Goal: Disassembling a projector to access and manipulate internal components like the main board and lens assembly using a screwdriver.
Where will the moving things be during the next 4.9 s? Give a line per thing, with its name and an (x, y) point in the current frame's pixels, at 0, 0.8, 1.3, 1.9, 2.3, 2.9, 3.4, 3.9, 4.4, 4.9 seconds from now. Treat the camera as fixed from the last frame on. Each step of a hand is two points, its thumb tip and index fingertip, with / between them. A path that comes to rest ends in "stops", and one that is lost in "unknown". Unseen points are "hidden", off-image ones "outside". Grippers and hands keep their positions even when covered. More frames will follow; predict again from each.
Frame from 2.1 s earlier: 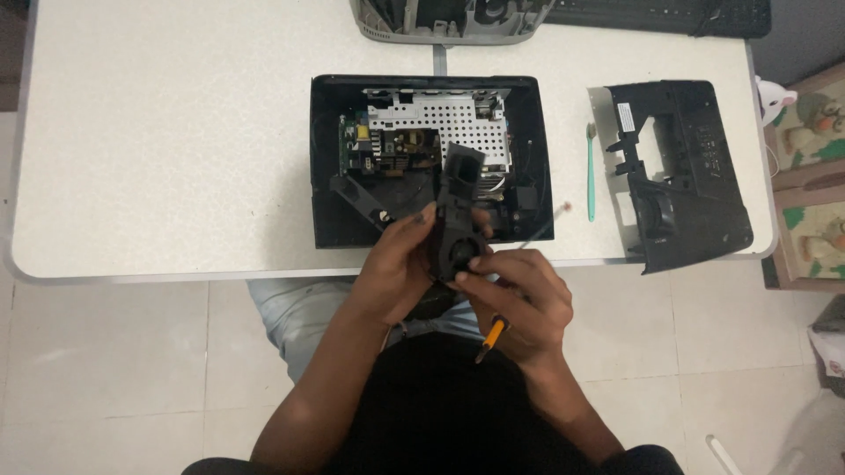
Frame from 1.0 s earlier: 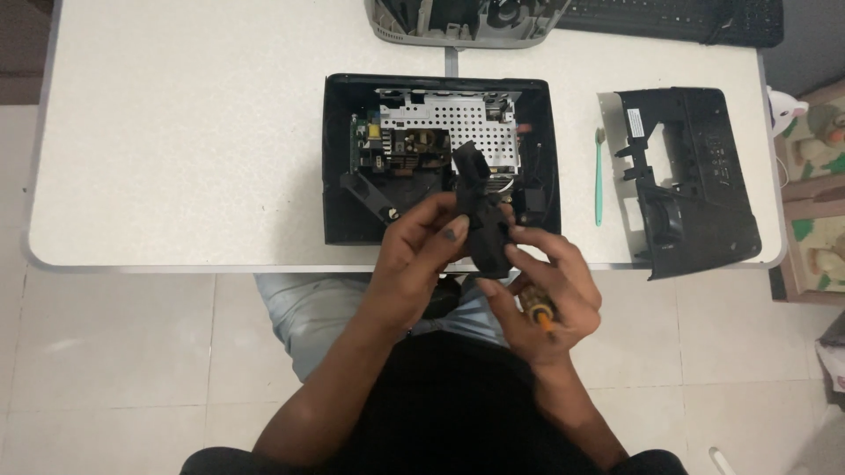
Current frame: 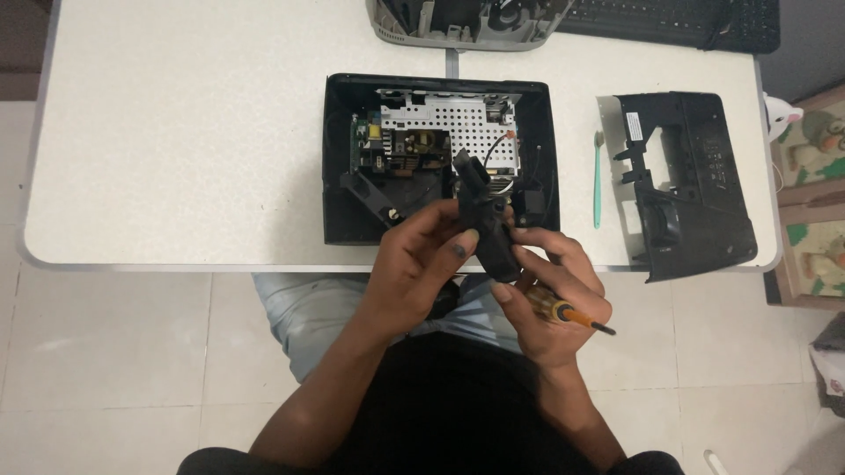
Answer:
black blower fan with duct and cable: (485, 220) (474, 225) (464, 227) (467, 235) (472, 242) (481, 238) (483, 251) (473, 237) (346, 120) outside
orange-handled screwdriver: (561, 310) (543, 328) (534, 325) (529, 331) (516, 325) (506, 313) (509, 313) (501, 301) (529, 292) (630, 228)
left hand: (472, 237)/(486, 205) (459, 237)/(494, 198) (450, 234)/(492, 210) (457, 243)/(491, 216) (456, 248)/(478, 215) (480, 252)/(502, 208) (483, 264)/(511, 221) (465, 263)/(476, 228) (382, 142)/(375, 114) outside
right hand: (492, 280)/(516, 251) (481, 278)/(504, 259) (475, 276)/(510, 268) (468, 283)/(498, 265) (474, 280)/(488, 253) (474, 264)/(494, 247) (480, 267)/(497, 259) (464, 264)/(486, 243) (491, 261)/(520, 237) (612, 204)/(616, 200)

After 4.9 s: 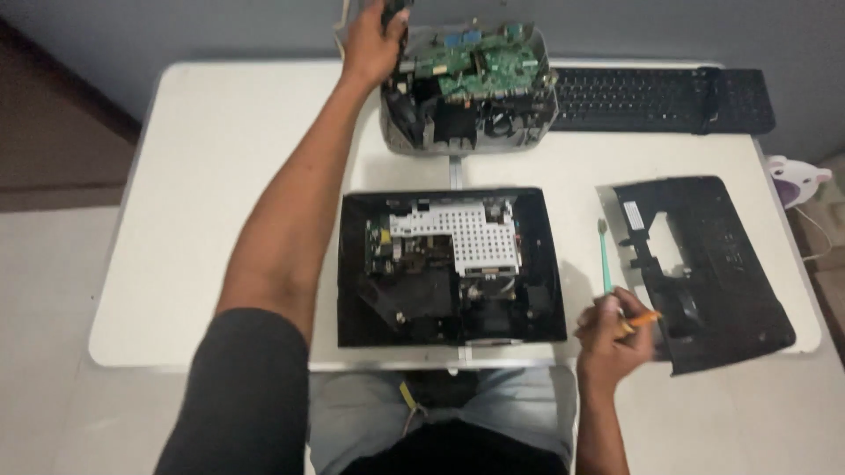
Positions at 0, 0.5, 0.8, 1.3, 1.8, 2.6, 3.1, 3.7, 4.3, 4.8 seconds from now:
orange-handled screwdriver: (631, 325) (605, 307) (597, 301) (593, 298) (590, 298) (588, 300) (584, 296) stops
left hand: (408, 17)/(398, 9) (418, 56)/(405, 45) (411, 51)/(405, 44) (418, 135)/(418, 131) (413, 283)/(416, 284) (421, 288)/(421, 291) (439, 274)/(433, 286) (429, 273)/(429, 283) (419, 284)/(421, 289) (415, 280)/(428, 266)
right hand: (610, 301)/(615, 295) (588, 287)/(589, 281) (578, 284)/(580, 278) (571, 285)/(578, 278) (573, 283)/(579, 277) (569, 287)/(573, 281) (567, 287)/(571, 278) (566, 286)/(570, 278) (566, 286)/(571, 278) (570, 288)/(579, 277)

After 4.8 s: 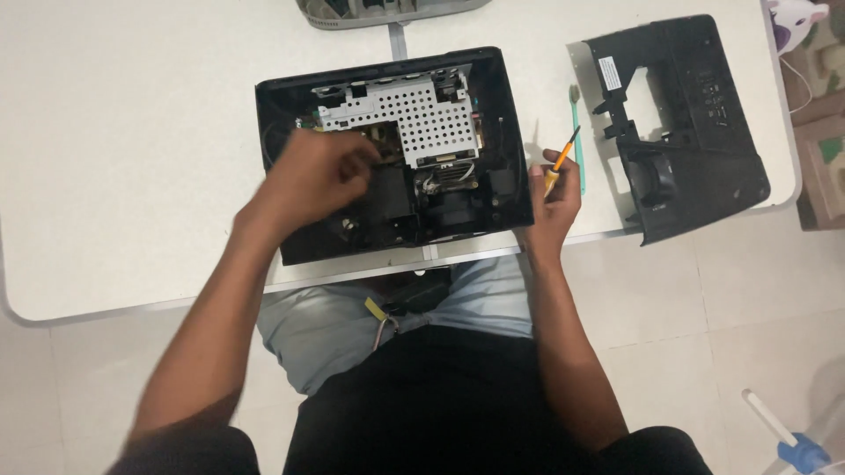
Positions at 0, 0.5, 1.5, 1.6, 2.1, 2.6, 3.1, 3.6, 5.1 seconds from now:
orange-handled screwdriver: (554, 172) (557, 224) (447, 302) (446, 302) (450, 314) (445, 312) (451, 309) (453, 307) (546, 292)
left hand: (362, 181)/(374, 162) (375, 274)/(371, 261) (386, 279)/(388, 280) (386, 279)/(386, 281) (393, 289)/(395, 289) (393, 286)/(395, 287) (312, 243)/(306, 231) (343, 186)/(353, 181) (313, 269)/(300, 266)
right hand: (540, 169)/(550, 155) (543, 233)/(560, 211) (432, 307)/(425, 290) (432, 307)/(427, 292) (448, 320)/(436, 302) (440, 316)/(430, 301) (440, 315)/(433, 299) (440, 311)/(435, 293) (520, 291)/(531, 293)

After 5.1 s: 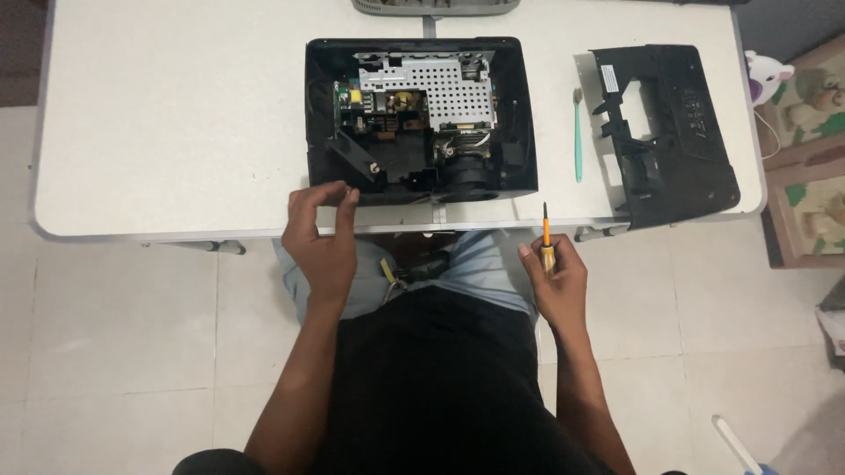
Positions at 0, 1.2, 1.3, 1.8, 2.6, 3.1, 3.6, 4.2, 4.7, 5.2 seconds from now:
orange-handled screwdriver: (547, 251) (482, 193) (476, 185) (471, 173) (488, 146) (499, 166) (494, 194) (470, 191) (482, 186) (498, 173)
left hand: (350, 189)/(340, 182) (424, 153)/(413, 147) (423, 154)/(418, 152) (410, 145)/(409, 149) (404, 130)/(403, 134) (408, 138)/(409, 140) (416, 170)/(422, 168) (396, 169)/(401, 169) (404, 151)/(404, 146) (377, 83)/(381, 82)
right hand: (523, 248)/(533, 252) (484, 193)/(482, 185) (475, 189)/(476, 180) (462, 176)/(467, 167) (502, 127)/(514, 138) (527, 154)/(530, 156) (515, 195)/(525, 189) (491, 194)/(495, 188) (504, 189)/(507, 186) (521, 171)/(520, 174)

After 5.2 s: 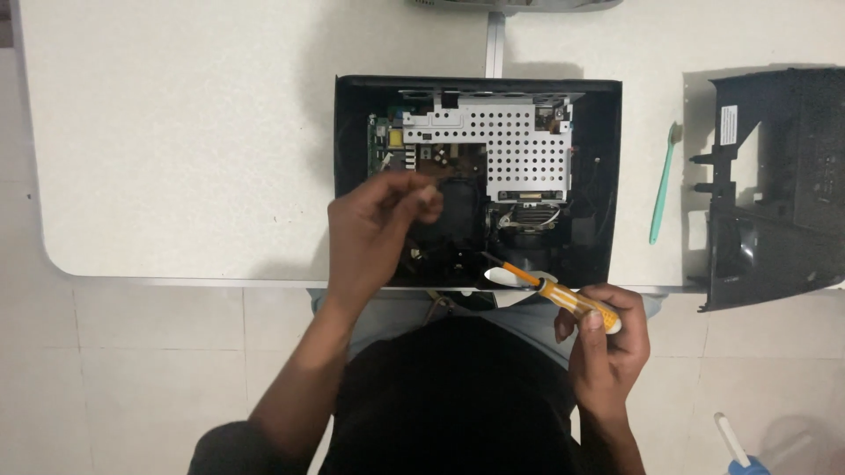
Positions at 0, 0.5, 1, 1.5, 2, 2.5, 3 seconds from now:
orange-handled screwdriver: (561, 296) (575, 295) (572, 296) (582, 276) (563, 187) (561, 195) (552, 192)
left hand: (426, 192)/(430, 184) (446, 159)/(450, 156) (460, 171)/(466, 166) (458, 171)/(466, 168) (457, 171)/(464, 163) (450, 167)/(468, 170) (455, 177)/(471, 157)
right hand: (592, 313)/(587, 297) (606, 314)/(600, 299) (602, 313)/(597, 298) (612, 292)/(607, 273) (580, 193)/(604, 174) (576, 201)/(596, 182) (567, 198)/(586, 181)

